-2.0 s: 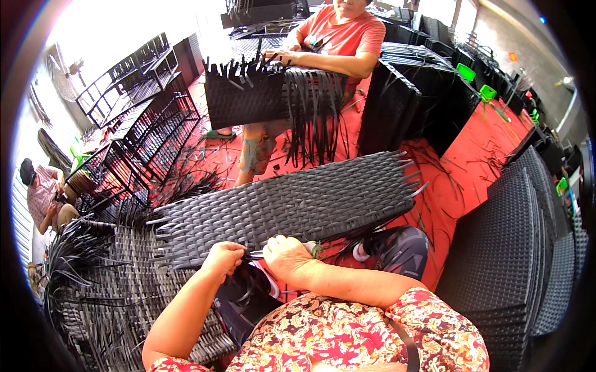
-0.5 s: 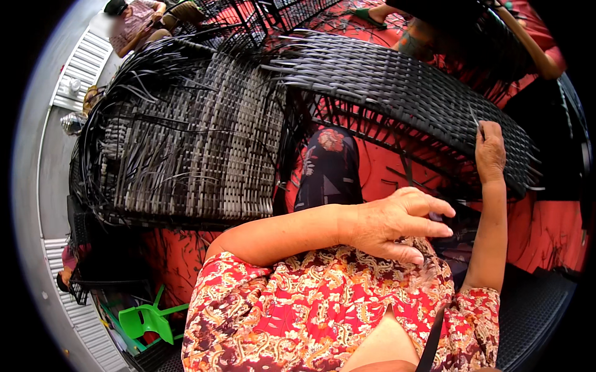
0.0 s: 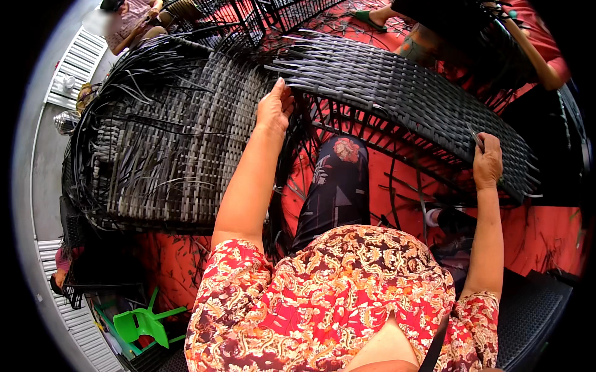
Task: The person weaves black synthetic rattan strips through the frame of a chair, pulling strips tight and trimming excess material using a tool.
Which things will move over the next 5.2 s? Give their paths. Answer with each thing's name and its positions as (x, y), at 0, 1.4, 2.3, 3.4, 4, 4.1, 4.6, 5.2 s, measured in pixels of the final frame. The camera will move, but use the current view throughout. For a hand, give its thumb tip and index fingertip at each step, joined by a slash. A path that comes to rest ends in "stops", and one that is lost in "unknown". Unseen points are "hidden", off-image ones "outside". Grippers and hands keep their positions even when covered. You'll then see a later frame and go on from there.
metal cutting tool: (478, 140) (481, 144) (476, 139) (471, 133) (493, 140) (485, 144) (439, 167) (448, 175)
black rattan strip: hidden (281, 82) (224, 91) (238, 360) (263, 334) stops
black rattan strip: hidden hidden hidden hidden (391, 174) (389, 169) (415, 147) (435, 143)
black woven rattan chair frame: (405, 91) (410, 93) (415, 96) (415, 96) (429, 101) stops
left hand: (281, 80)/(285, 87) (248, 72)/(255, 76) (158, 103)/(165, 101) outside (387, 132)/(386, 129) (386, 121)/(386, 125) (395, 122)/(401, 126) (397, 117)/(404, 121)
right hand: (480, 144)/(482, 136) (484, 145)/(485, 139) (479, 142)/(481, 136) (473, 138)/(475, 130) (484, 135)/(483, 131) (471, 143)/(467, 138) (434, 176)/(432, 178) (488, 196)/(490, 181)

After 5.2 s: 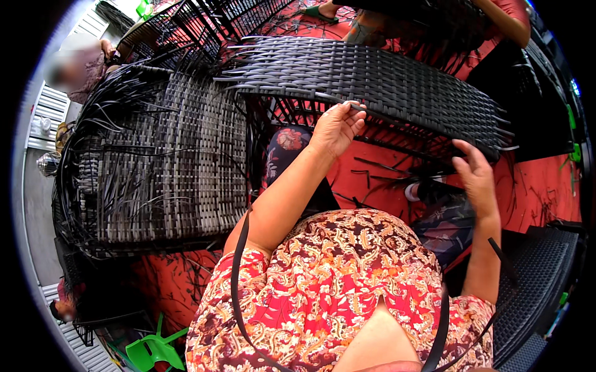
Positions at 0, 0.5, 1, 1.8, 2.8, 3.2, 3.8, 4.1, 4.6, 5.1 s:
metal cutting tool: (411, 148) (420, 154) (492, 156) (425, 155) (393, 109) (392, 111) (389, 111) (387, 112) (376, 110) (379, 104)
black rattan strip: (391, 119) (382, 127) (401, 117) (382, 157) (326, 135) (326, 138) (325, 144) (325, 167) (315, 166) (317, 164)
left hand: (346, 101)/(354, 103) (343, 107)/(350, 110) (355, 120)/(359, 123) (381, 163)/(380, 164) (348, 97)/(344, 97) (345, 100)/(342, 101) (355, 102)/(354, 103) (355, 104)/(359, 105) (340, 102)/(351, 104) (342, 105)/(354, 104)
right hand: (459, 161)/(458, 145) (411, 165)/(406, 161) (471, 145)/(461, 136) (402, 159)/(391, 156) (394, 111)/(403, 109) (395, 116)/(402, 114) (392, 116)/(400, 114) (391, 117)/(400, 114) (381, 117)/(391, 113) (380, 114)/(380, 110)

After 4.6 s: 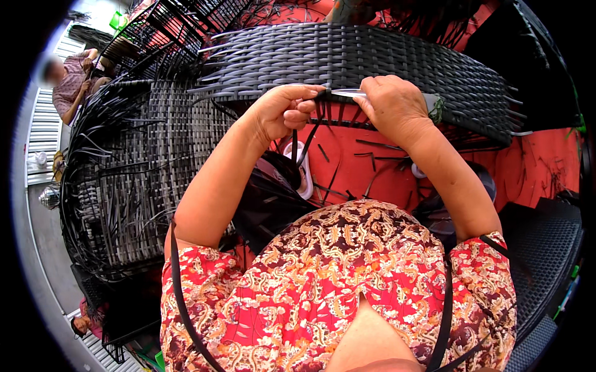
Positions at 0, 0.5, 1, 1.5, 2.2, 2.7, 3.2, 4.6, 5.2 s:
black rattan strip: (298, 160) (300, 157) (298, 147) (294, 147) (294, 127) (288, 131) stops
left hand: (314, 90)/(326, 90) (316, 93)/(330, 89) (321, 88)/(325, 87) (321, 86)/(322, 84) (325, 90)/(324, 91) (301, 81)/(306, 80) (304, 84)/(310, 83) (302, 80)/(308, 80) (297, 90)/(301, 89)
right hand: (359, 99)/(371, 93) (358, 96)/(359, 91) (371, 91)/(376, 89) (366, 92)/(370, 88) (361, 101)/(366, 97) (363, 95)/(369, 92) (364, 95)/(370, 92) (367, 96)/(373, 93) (359, 111)/(369, 106)

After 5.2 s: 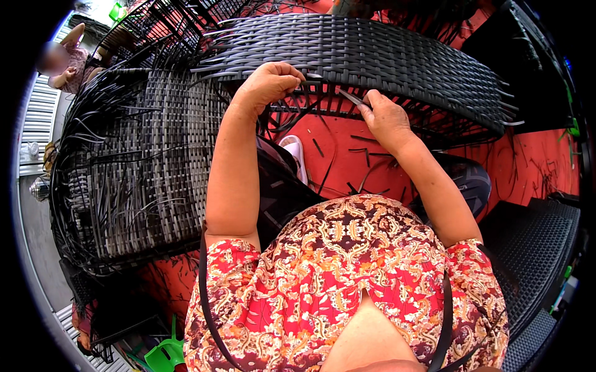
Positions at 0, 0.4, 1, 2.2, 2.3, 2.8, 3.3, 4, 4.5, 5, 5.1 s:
metal cutting tool: (355, 100) (354, 97) (344, 96) (331, 94) (332, 91) (365, 59) (485, 57) (411, 77) (346, 102) (377, 50) (379, 53)
black rattan strip: (289, 123) (294, 118) (308, 99) (325, 128) (325, 129) (335, 80) (400, 71) (343, 91) (321, 90) (350, 71) (353, 73)
left hand: (299, 81)/(304, 81) (308, 82)/(313, 81) (306, 99)/(308, 96) (321, 95)/(327, 91) (319, 96)/(327, 91) (292, 79)/(306, 71) (292, 74)/(297, 66) (308, 88)/(310, 81) (313, 86)/(314, 80) (320, 72)/(320, 64) (318, 69)/(319, 58)
right hand: (360, 107)/(370, 102) (360, 105)/(367, 101) (350, 100)/(358, 98) (336, 100)/(341, 99) (337, 98)/(343, 99) (362, 74)/(363, 82) (471, 53)/(474, 63) (376, 92)/(376, 83) (353, 107)/(359, 108) (367, 65)/(373, 78) (372, 70)/(375, 81)

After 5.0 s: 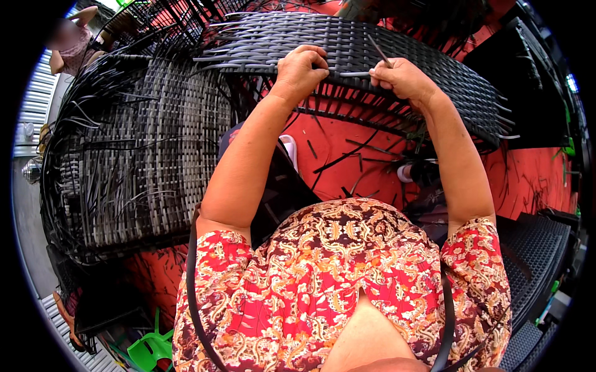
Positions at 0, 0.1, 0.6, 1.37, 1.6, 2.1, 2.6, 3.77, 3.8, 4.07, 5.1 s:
metal cutting tool: (383, 56) (384, 59) (442, 84) (376, 148) (362, 106) (357, 98) (347, 106) (421, 127) (416, 132) (406, 137) (415, 136)
black rattan strip: (354, 74) (356, 77) (385, 83) (353, 143) (313, 90) (327, 92) (328, 92) (373, 124) (374, 125) (372, 118) (376, 123)
black woven rattan chair frame: (359, 52) (358, 54) (361, 57) (361, 57) (361, 57) (361, 57) (361, 57) (364, 63) (365, 63) stops
left hand: (324, 73)/(324, 65) (322, 70)/(324, 59) (301, 61)/(303, 52) (337, 142)/(334, 137) (313, 110)/(307, 110) (322, 111)/(320, 107) (330, 109)/(334, 105) (324, 88)/(339, 84) (323, 88)/(339, 84) (324, 86)/(342, 84) (325, 89)/(327, 88)
right hand: (371, 70)/(376, 83) (375, 75)/(378, 86) (433, 97)/(435, 98) (372, 143)/(372, 142) (354, 109)/(348, 101) (348, 103)/(343, 94) (356, 111)/(357, 110) (416, 141)/(423, 145) (413, 143)/(420, 145) (402, 148)/(402, 145) (407, 147)/(409, 152)

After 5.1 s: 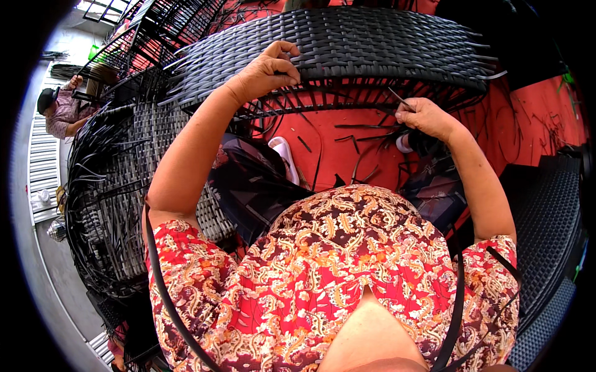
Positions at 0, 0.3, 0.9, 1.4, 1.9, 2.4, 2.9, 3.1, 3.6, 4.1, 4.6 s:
metal cutting tool: (404, 102) (421, 90) (381, 95) (346, 102) (332, 96) (341, 96) (367, 86) (351, 101) (338, 91) (349, 87) (357, 54)
black rattan strip: (359, 100) (368, 94) (374, 79) (333, 84) (332, 82) (331, 82) (339, 88) (361, 157) (363, 154) (365, 155) (335, 66)
left hand: (293, 83)/(294, 81) (296, 76)/(296, 76) (307, 77)/(306, 78) (311, 73)/(310, 73) (314, 74)/(313, 74) (316, 73)/(315, 73) (316, 75)/(317, 72) (313, 81)/(316, 75) (317, 76)/(318, 76) (321, 73)/(323, 62) (314, 66)/(307, 63)
right hand: (398, 117)/(402, 121) (413, 106)/(422, 113) (428, 81)/(435, 89) (345, 102)/(340, 84) (343, 98)/(336, 87) (339, 98)/(339, 92) (351, 97)/(349, 103) (353, 102)/(345, 85) (343, 95)/(337, 80) (339, 93)/(338, 93) (343, 65)/(355, 72)

